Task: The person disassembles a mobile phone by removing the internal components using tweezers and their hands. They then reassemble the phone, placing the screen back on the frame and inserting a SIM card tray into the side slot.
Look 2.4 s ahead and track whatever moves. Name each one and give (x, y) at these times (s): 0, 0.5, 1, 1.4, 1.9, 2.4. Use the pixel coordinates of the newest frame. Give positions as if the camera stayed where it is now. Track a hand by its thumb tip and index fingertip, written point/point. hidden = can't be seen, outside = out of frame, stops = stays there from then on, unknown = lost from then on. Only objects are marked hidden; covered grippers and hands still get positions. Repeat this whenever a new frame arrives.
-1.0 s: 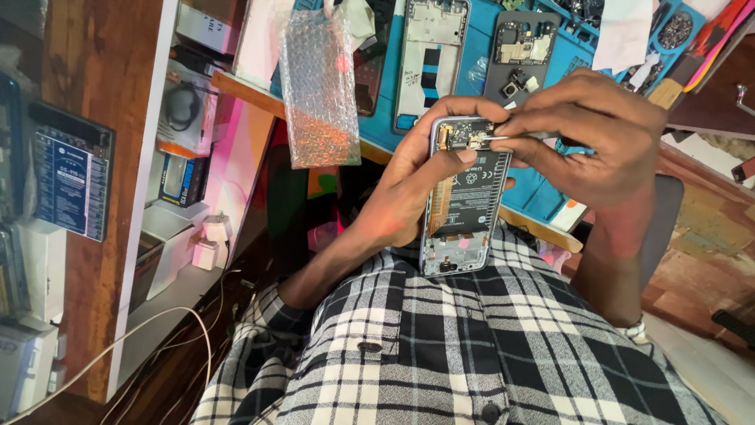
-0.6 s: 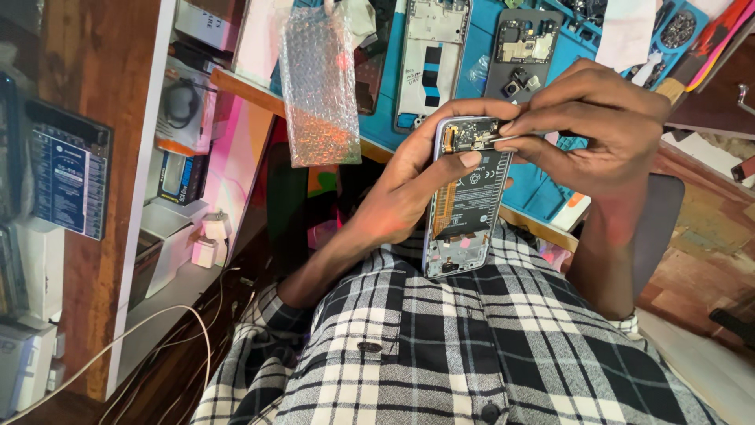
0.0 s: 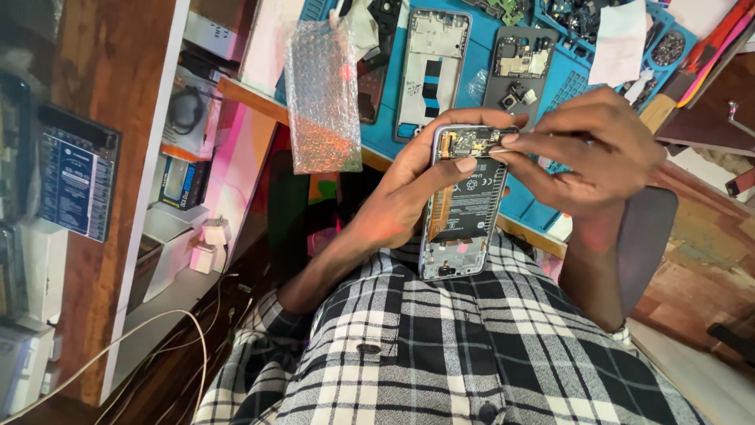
opened phone with exposed battery: (465, 202) (470, 208) (465, 214) (465, 218) (465, 215) (450, 212)
metal tweezers: (507, 148) (522, 156) (522, 163) (519, 175) (517, 173) (475, 141)
small black circuit board: (471, 143) (474, 144) (467, 148) (470, 160) (467, 159) (449, 146)
left hand: (472, 160)/(494, 126) (478, 165)/(502, 110) (470, 168)/(494, 116) (474, 173)/(472, 149) (474, 176)/(470, 168) (469, 162)/(466, 147)
right hand: (493, 147)/(518, 134) (491, 157)/(515, 124) (488, 166)/(505, 148) (484, 164)/(509, 150) (486, 174)/(508, 164) (481, 157)/(486, 130)

